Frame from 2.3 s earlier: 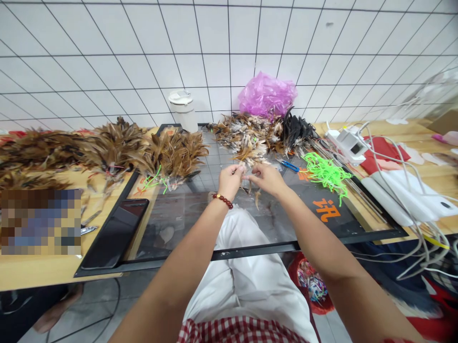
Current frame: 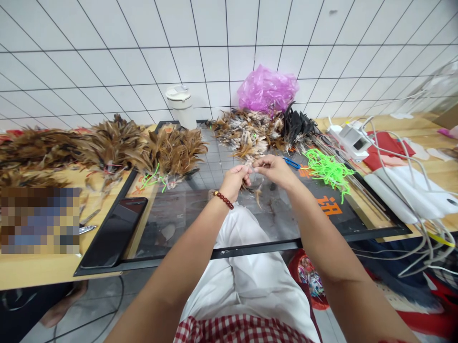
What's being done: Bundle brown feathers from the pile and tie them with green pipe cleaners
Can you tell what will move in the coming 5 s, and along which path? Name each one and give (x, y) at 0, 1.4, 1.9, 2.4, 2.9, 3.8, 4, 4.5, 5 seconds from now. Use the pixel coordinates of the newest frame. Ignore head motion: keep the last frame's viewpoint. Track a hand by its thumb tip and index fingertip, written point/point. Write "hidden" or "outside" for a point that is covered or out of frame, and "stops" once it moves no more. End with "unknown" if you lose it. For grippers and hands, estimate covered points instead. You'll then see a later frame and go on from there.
small bunch of brown feathers: (246, 177) (247, 175) (246, 176) (246, 177) (252, 178) (218, 170) stops
left hand: (251, 166)/(251, 173) (253, 167)/(252, 176) (250, 165)/(252, 172) (253, 164)/(253, 173) (254, 161)/(258, 166) (211, 157)/(213, 160) (212, 161)/(210, 161) (213, 161)/(212, 162) (215, 161)/(214, 162)
right hand: (254, 170)/(255, 170) (255, 165)/(254, 156) (255, 161)/(254, 161) (254, 162)/(250, 156) (254, 160)/(255, 165) (263, 154)/(261, 154) (249, 161)/(246, 160) (252, 143)/(249, 141) (258, 159)/(255, 143)

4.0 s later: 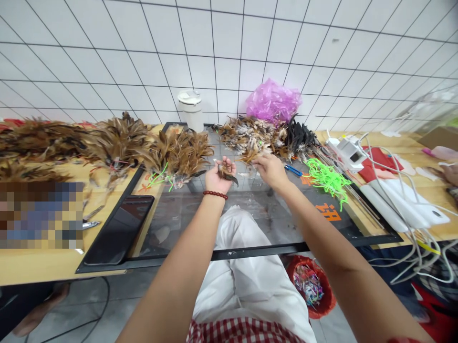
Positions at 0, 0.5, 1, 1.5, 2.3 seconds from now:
small bunch of brown feathers: (227, 175) (228, 175) (229, 175) (230, 175) (251, 176)
left hand: (220, 163)/(219, 163) (220, 164)/(221, 165) (223, 164)/(223, 165) (224, 164)/(225, 164) (252, 167)/(253, 174)
right hand: (256, 165)/(252, 165) (259, 149)/(256, 147) (264, 164)/(262, 150) (275, 167)/(269, 164) (261, 170)/(256, 167)

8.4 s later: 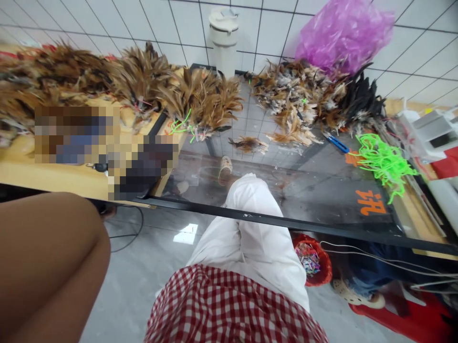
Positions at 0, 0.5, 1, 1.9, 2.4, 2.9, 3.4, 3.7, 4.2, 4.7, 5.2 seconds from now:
small bunch of brown feathers: (248, 145) (248, 145) (283, 133) (265, 137) (263, 144) (264, 142) (260, 151) (258, 155) (265, 146) (264, 145) (263, 142)

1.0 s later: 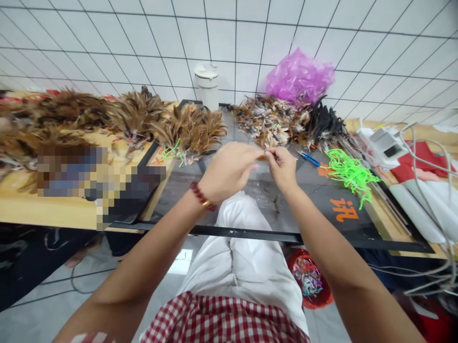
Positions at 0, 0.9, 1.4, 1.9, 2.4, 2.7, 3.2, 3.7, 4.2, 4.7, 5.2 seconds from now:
small bunch of brown feathers: (263, 155) (249, 159) (247, 166) (247, 164) (244, 172) (242, 175) (248, 167) stops
right hand: (266, 154)/(263, 155) (257, 161)/(254, 160) (249, 164)/(250, 162) (253, 160)/(250, 156) (252, 165)/(247, 159) (252, 168)/(246, 157) (253, 162)/(250, 161) (253, 161)/(248, 154) (253, 163)/(247, 148) (253, 162)/(249, 150) (253, 162)/(249, 153)

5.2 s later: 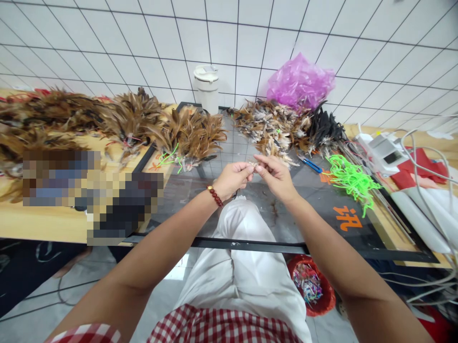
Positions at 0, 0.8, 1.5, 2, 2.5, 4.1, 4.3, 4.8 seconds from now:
small bunch of brown feathers: (250, 171) (249, 181) (241, 171) (234, 171) (242, 173) stops
left hand: (258, 167)/(256, 175) (264, 173)/(262, 180) (252, 158)/(251, 166) (243, 154)/(241, 160) (254, 163)/(251, 167) (257, 166)/(256, 170) (258, 167)/(256, 171) (256, 163)/(252, 170)
right hand: (257, 169)/(252, 158) (259, 167)/(260, 170) (263, 168)/(262, 165) (273, 166)/(270, 164) (259, 166)/(255, 158) (305, 183)/(298, 178) (285, 173)/(278, 159) (256, 173)/(252, 152)

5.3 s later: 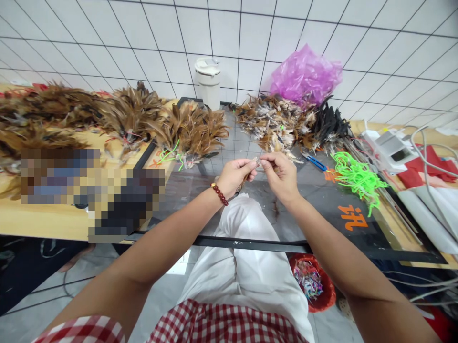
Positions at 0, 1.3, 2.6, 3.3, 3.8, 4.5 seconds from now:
small bunch of brown feathers: (250, 172) (248, 167) (246, 168) (258, 158) (252, 157) (258, 157)
single tan feather: hidden hidden (256, 188) (268, 155) (271, 161) hidden
left hand: (261, 162)/(258, 168) (257, 158)/(255, 162) (255, 159)/(255, 164) (265, 156)/(262, 164) (260, 146)/(256, 152) (265, 155)/(262, 160)
right hand: (264, 161)/(261, 162) (254, 162)/(255, 170) (269, 180)/(264, 181) (269, 157)/(267, 158) (274, 149)/(273, 150) (265, 153)/(263, 155)

